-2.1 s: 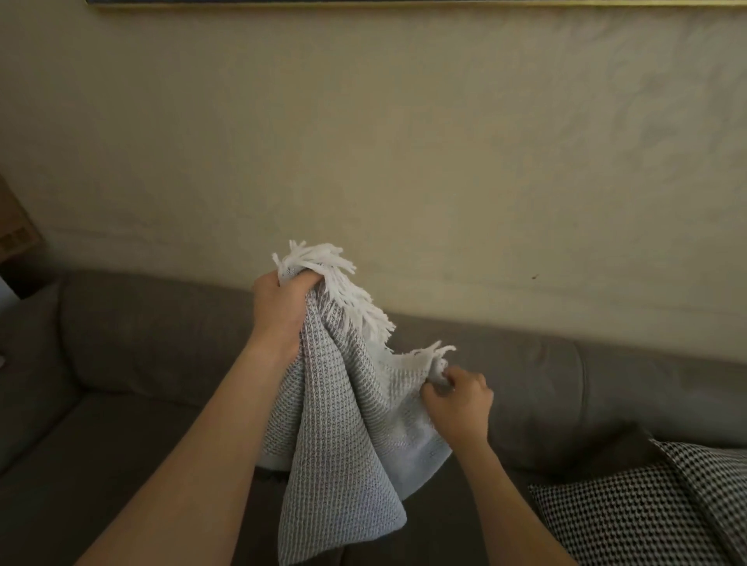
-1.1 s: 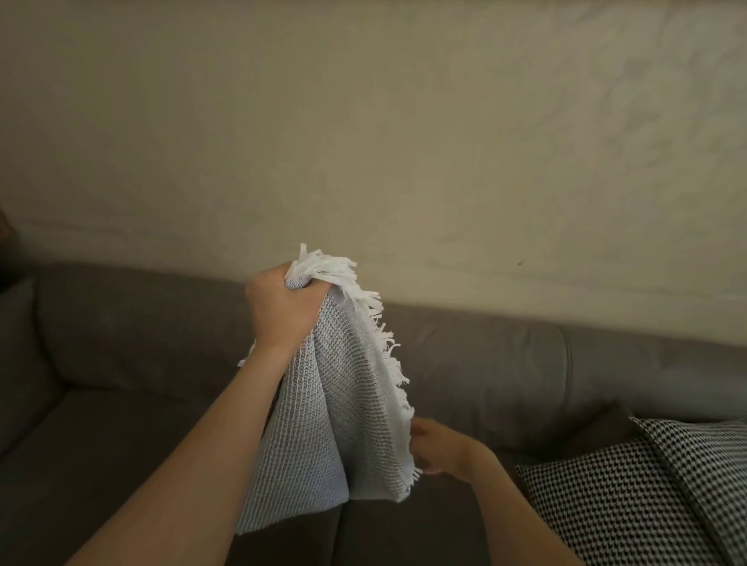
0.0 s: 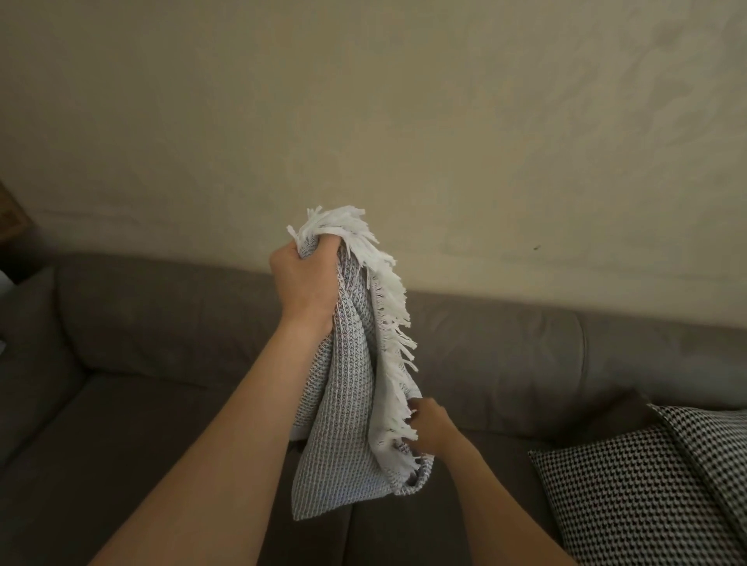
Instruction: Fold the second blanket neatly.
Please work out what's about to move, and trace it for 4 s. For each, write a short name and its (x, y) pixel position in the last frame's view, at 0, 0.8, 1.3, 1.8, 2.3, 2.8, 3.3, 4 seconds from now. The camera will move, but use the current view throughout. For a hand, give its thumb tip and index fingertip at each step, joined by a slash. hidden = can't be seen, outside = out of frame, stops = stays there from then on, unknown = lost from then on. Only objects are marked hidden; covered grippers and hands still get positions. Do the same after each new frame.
gray woven blanket with white fringe: (356, 373) (351, 377) (347, 385) (348, 391) (350, 396) (357, 393) (359, 401) (370, 402)
left hand: (338, 227)/(340, 245) (330, 230)/(330, 246) (313, 243)/(314, 261) (321, 253)/(306, 284) (331, 255)/(312, 287) (346, 255)/(321, 284) (388, 307)/(363, 315) (353, 272)/(342, 264)
right hand: (408, 435)/(404, 427) (394, 459)/(396, 448) (428, 360)/(429, 376) (480, 426)/(483, 433) (443, 391)/(442, 397) (470, 425)/(492, 427) (411, 329)/(422, 305) (429, 390)/(439, 395)

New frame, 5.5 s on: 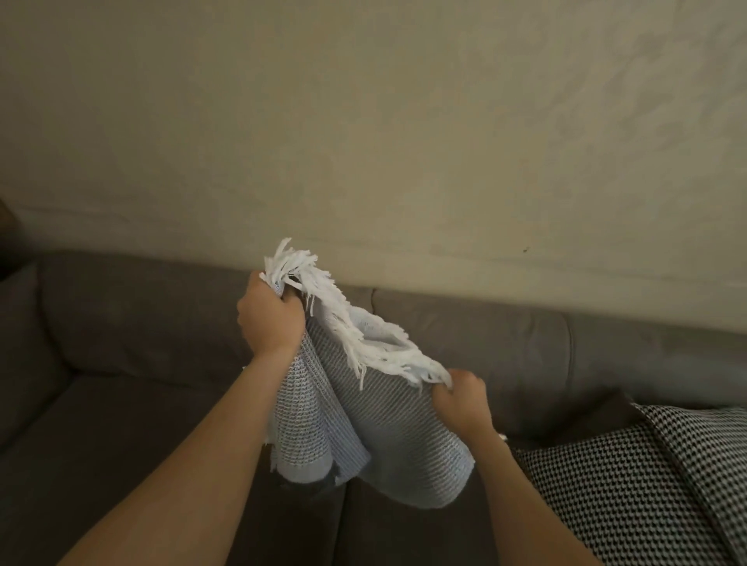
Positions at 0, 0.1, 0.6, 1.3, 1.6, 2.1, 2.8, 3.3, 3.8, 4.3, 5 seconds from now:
gray woven blanket with white fringe: (362, 397) (367, 398) (381, 391) (340, 376) (350, 393) (378, 392) (411, 419) (387, 421) (387, 430) (391, 417) (367, 397)
left hand: (286, 283)/(276, 284) (285, 284)/(277, 288) (290, 292)/(283, 284) (323, 265)/(331, 260) (324, 270)/(331, 271) (322, 297)/(314, 313) (361, 351)/(357, 371) (376, 316)/(365, 345) (386, 313)/(400, 332) (351, 317)/(355, 298) (327, 294)/(327, 277)
right hand: (441, 386)/(448, 400) (443, 365)/(452, 384) (444, 375)/(450, 372) (356, 380)/(369, 337) (359, 349)/(355, 345) (424, 315)/(429, 337) (453, 306)/(436, 313) (423, 321)/(430, 343) (390, 344)/(399, 362) (377, 355)/(393, 352) (397, 355)/(393, 342)

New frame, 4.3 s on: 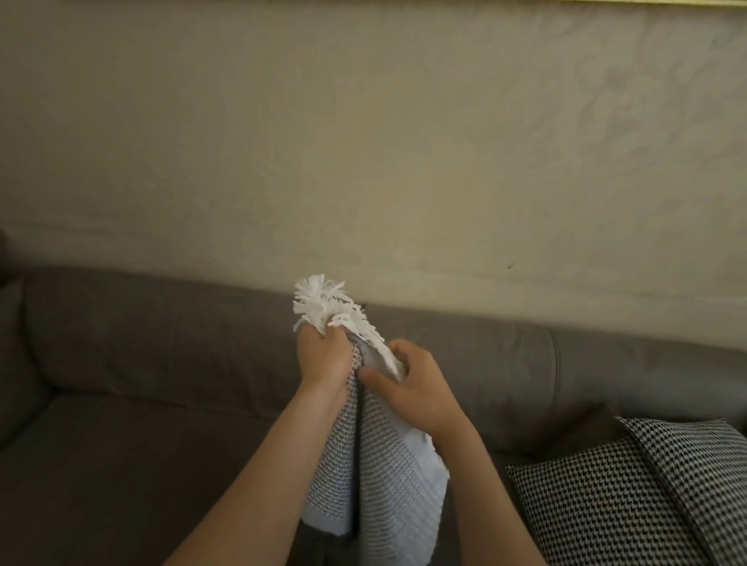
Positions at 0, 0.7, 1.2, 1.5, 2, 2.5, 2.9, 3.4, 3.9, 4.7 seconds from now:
gray woven blanket with white fringe: (373, 432) (350, 412) (356, 427) (360, 401) (351, 400) (354, 394) (391, 458) (394, 435) (372, 441) (368, 450)
left hand: (335, 333)/(339, 313) (312, 310)/(313, 293) (335, 328)/(346, 316) (321, 320)/(332, 308) (280, 303)/(292, 298) (324, 298)/(338, 294) (409, 415)/(391, 380) (388, 373)/(401, 381) (352, 357)/(378, 374) (362, 403)/(381, 385)
right hand: (360, 370)/(376, 367) (380, 369)/(376, 357) (373, 352)/(393, 353) (387, 381)/(386, 381) (380, 394)/(402, 404) (377, 381)/(390, 392) (391, 371)/(393, 382) (413, 362)/(388, 375) (388, 368)/(368, 356) (401, 371)/(382, 345)

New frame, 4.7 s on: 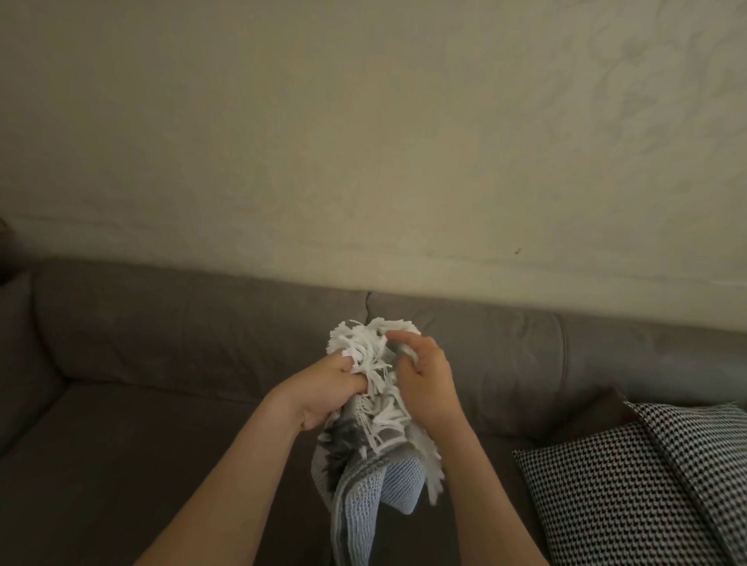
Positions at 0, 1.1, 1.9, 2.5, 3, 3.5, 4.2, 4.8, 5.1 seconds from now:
gray woven blanket with white fringe: (376, 438) (373, 447) (371, 444) (367, 439) (379, 434) (404, 414) (336, 417) (395, 413) (402, 412)
left hand: (369, 391)/(388, 373) (360, 372)/(375, 354) (364, 355)/(386, 344) (353, 345)/(350, 324) (367, 383)/(391, 339) (378, 368)/(387, 341) (393, 367)/(366, 365) (338, 381)/(318, 386) (350, 345)/(359, 336)
right hand: (409, 358)/(389, 332) (364, 420)/(358, 394) (387, 372)/(376, 342) (364, 376)/(366, 328) (394, 351)/(395, 316) (465, 337)/(448, 316) (393, 375)/(386, 357) (375, 343)/(401, 365) (379, 357)/(390, 345)

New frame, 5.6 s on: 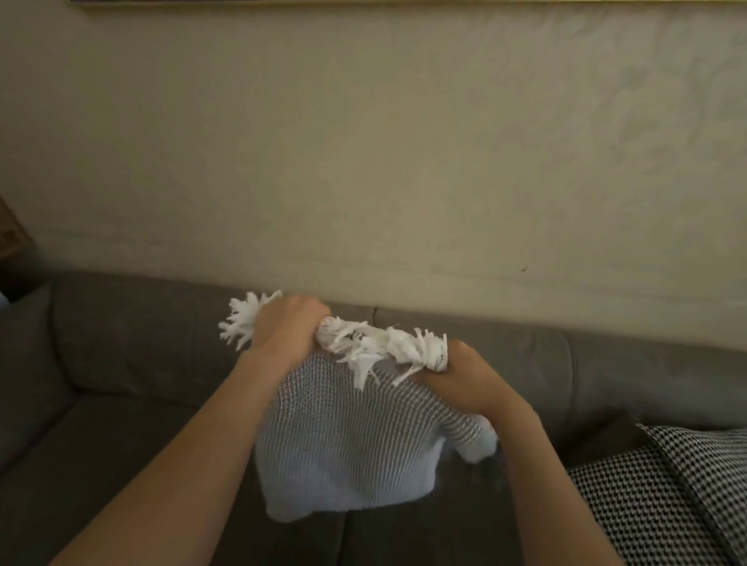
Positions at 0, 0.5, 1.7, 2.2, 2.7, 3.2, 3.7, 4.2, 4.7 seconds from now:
gray woven blanket with white fringe: (360, 418) (399, 416) (359, 418) (387, 435) (403, 421) (386, 418) (386, 428) (380, 407) (405, 400)
left hand: (318, 331)/(316, 333) (309, 334)/(314, 316) (375, 334)/(381, 334) (372, 366)/(375, 350) (399, 357)/(388, 352) (378, 360)/(381, 358) (390, 371)/(385, 358) (379, 354)/(381, 344) (376, 353)/(385, 351)
right hand: (408, 372)/(414, 372) (427, 379)/(436, 366) (387, 369)/(384, 315) (380, 329)/(380, 326) (417, 328)/(411, 330) (410, 328)/(402, 321) (414, 324)/(424, 348) (406, 314)/(401, 310) (441, 305)/(436, 300)

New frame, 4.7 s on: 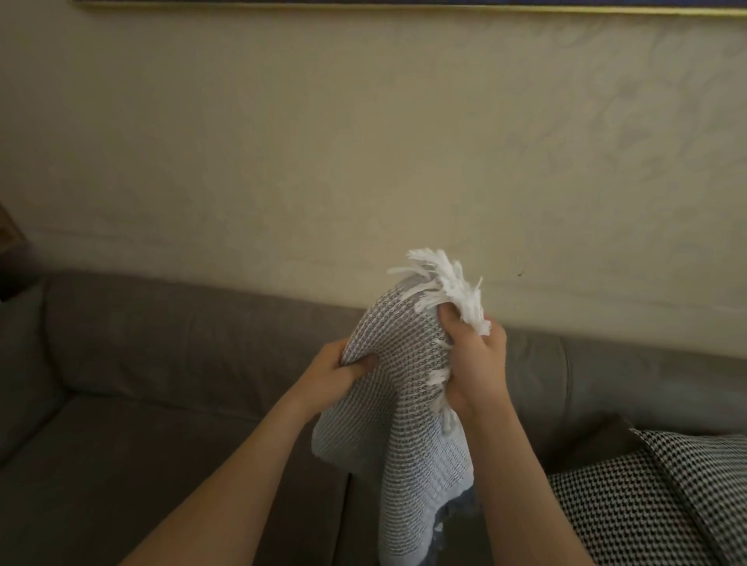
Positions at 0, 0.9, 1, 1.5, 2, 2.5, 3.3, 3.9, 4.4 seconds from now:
gray woven blanket with white fringe: (403, 403) (353, 430) (360, 429) (380, 404) (374, 408) (397, 408) (352, 400) (341, 412) (370, 440)
left hand: (374, 355)/(383, 353) (377, 360)/(345, 359) (365, 377)/(333, 368) (326, 355)/(330, 366) (325, 357)/(370, 328) (358, 372)/(388, 327) (324, 349)/(302, 301) (320, 351)/(274, 319) (312, 334)/(315, 344)
right hand: (440, 308)/(435, 303) (387, 363)/(387, 359) (383, 357)/(388, 355) (401, 306)/(438, 333) (438, 324)/(455, 347) (424, 317)/(446, 339) (389, 355)/(396, 355) (345, 392)/(360, 364) (377, 388)/(375, 379)

